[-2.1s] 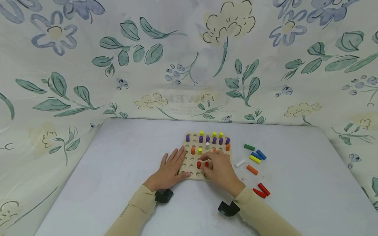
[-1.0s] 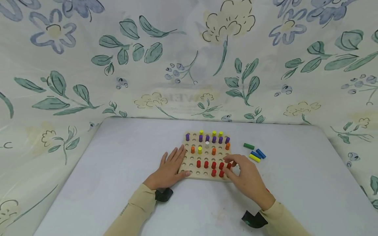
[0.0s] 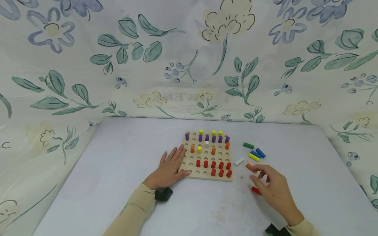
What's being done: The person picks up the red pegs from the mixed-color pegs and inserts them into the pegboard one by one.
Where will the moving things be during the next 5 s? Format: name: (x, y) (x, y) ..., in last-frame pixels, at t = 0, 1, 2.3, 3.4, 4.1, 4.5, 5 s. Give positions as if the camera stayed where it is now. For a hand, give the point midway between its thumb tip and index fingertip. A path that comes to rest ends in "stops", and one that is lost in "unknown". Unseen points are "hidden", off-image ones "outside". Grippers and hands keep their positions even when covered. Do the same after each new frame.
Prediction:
red peg: (262, 187) (262, 187) (263, 184) (263, 178) (254, 174) (250, 172) (244, 169)
right hand: (240, 171) (247, 179) (250, 184) (248, 177) (241, 173) (237, 171) (232, 169)

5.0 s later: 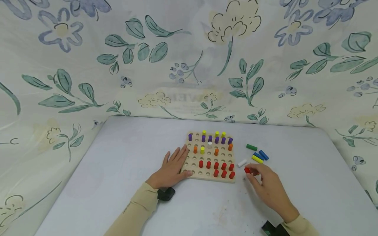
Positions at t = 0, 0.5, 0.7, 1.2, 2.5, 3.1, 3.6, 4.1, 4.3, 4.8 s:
red peg: (248, 170) (242, 168) (239, 167) (232, 167) (218, 166) (215, 165) (210, 167) (209, 169) stops
right hand: (235, 170) (229, 168) (227, 167) (220, 167) (206, 166) (203, 165) (199, 167) (198, 170) stops

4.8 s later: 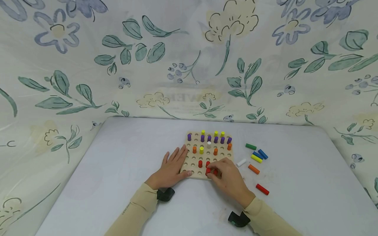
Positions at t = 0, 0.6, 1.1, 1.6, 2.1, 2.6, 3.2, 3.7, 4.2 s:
right hand: (198, 172) (199, 172) (206, 166) (215, 163) (228, 165) (238, 165) (249, 170) (250, 174) (245, 179)

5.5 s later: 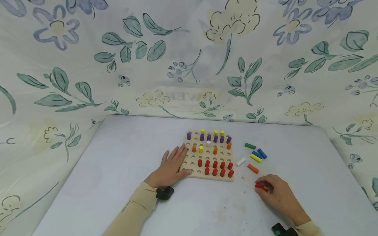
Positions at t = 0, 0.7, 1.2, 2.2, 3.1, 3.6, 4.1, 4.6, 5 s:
red peg: (262, 187) (261, 186) (259, 182) (243, 173) (228, 170) (222, 167) (215, 166) (209, 165) (205, 164)
right hand: (245, 185) (245, 183) (245, 180) (228, 173) (215, 169) (209, 168) (203, 166) (197, 165) (193, 165)

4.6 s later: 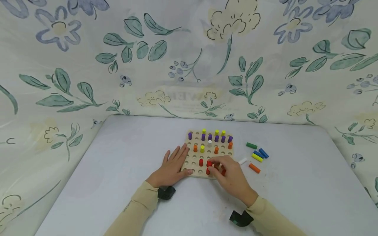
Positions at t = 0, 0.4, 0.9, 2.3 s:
red peg: (210, 164) (206, 164) (202, 163) (201, 169)
right hand: (198, 165) (194, 164) (191, 164) (190, 169)

